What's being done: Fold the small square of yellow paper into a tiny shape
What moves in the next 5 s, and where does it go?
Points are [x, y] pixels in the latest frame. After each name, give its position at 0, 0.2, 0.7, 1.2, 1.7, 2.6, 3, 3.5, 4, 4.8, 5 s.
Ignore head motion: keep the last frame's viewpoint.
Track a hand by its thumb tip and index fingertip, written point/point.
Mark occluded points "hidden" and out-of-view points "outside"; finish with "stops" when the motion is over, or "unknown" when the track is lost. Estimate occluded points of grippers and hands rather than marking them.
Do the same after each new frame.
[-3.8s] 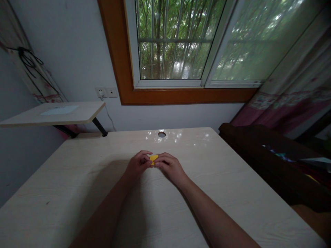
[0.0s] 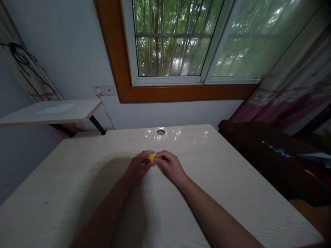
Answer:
right hand: [156, 159]/[156, 159] [156, 159]/[156, 159] [156, 159]/[156, 159] [157, 159]/[157, 153] stops

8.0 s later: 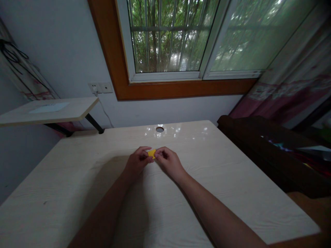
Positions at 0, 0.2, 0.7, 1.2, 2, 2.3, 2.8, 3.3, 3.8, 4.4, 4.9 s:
left hand: [153, 158]/[151, 149] [152, 158]/[151, 149] [152, 159]/[152, 150] [152, 158]/[151, 149] [153, 158]/[150, 147] [153, 157]/[150, 147] [152, 157]/[149, 146] [149, 155]/[149, 148] [153, 158]/[152, 160] stops
right hand: [156, 155]/[156, 155] [156, 155]/[157, 154] [155, 158]/[157, 150] [159, 154]/[159, 148] [156, 156]/[157, 148] [155, 156]/[156, 149] [156, 155]/[158, 147] [160, 151]/[163, 144] [155, 157]/[156, 150] stops

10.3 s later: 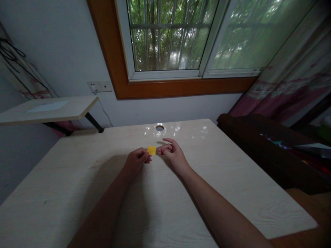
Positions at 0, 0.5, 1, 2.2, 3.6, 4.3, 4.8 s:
small yellow paper: [152, 150] [155, 151] [156, 150] [151, 154] [153, 157] [154, 154] [154, 157]
left hand: [150, 153]/[150, 158] [152, 155]/[152, 160] [150, 153]/[151, 157] [148, 153]/[149, 159] [149, 156]/[151, 156] [148, 155]/[152, 151] [151, 157]/[154, 154]
right hand: [162, 149]/[164, 140] [157, 153]/[157, 144] [160, 151]/[160, 144] [156, 156]/[153, 154] [157, 154]/[154, 154] [158, 153]/[155, 153] [157, 155]/[153, 155]

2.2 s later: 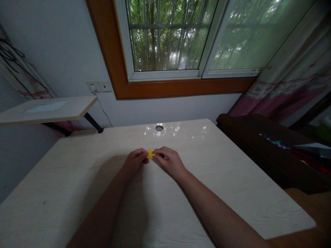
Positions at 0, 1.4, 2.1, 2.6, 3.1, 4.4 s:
left hand: [148, 153]/[148, 159] [148, 156]/[150, 156] [148, 155]/[151, 151] [151, 157]/[153, 154] [151, 158]/[152, 159] [149, 157]/[151, 158]

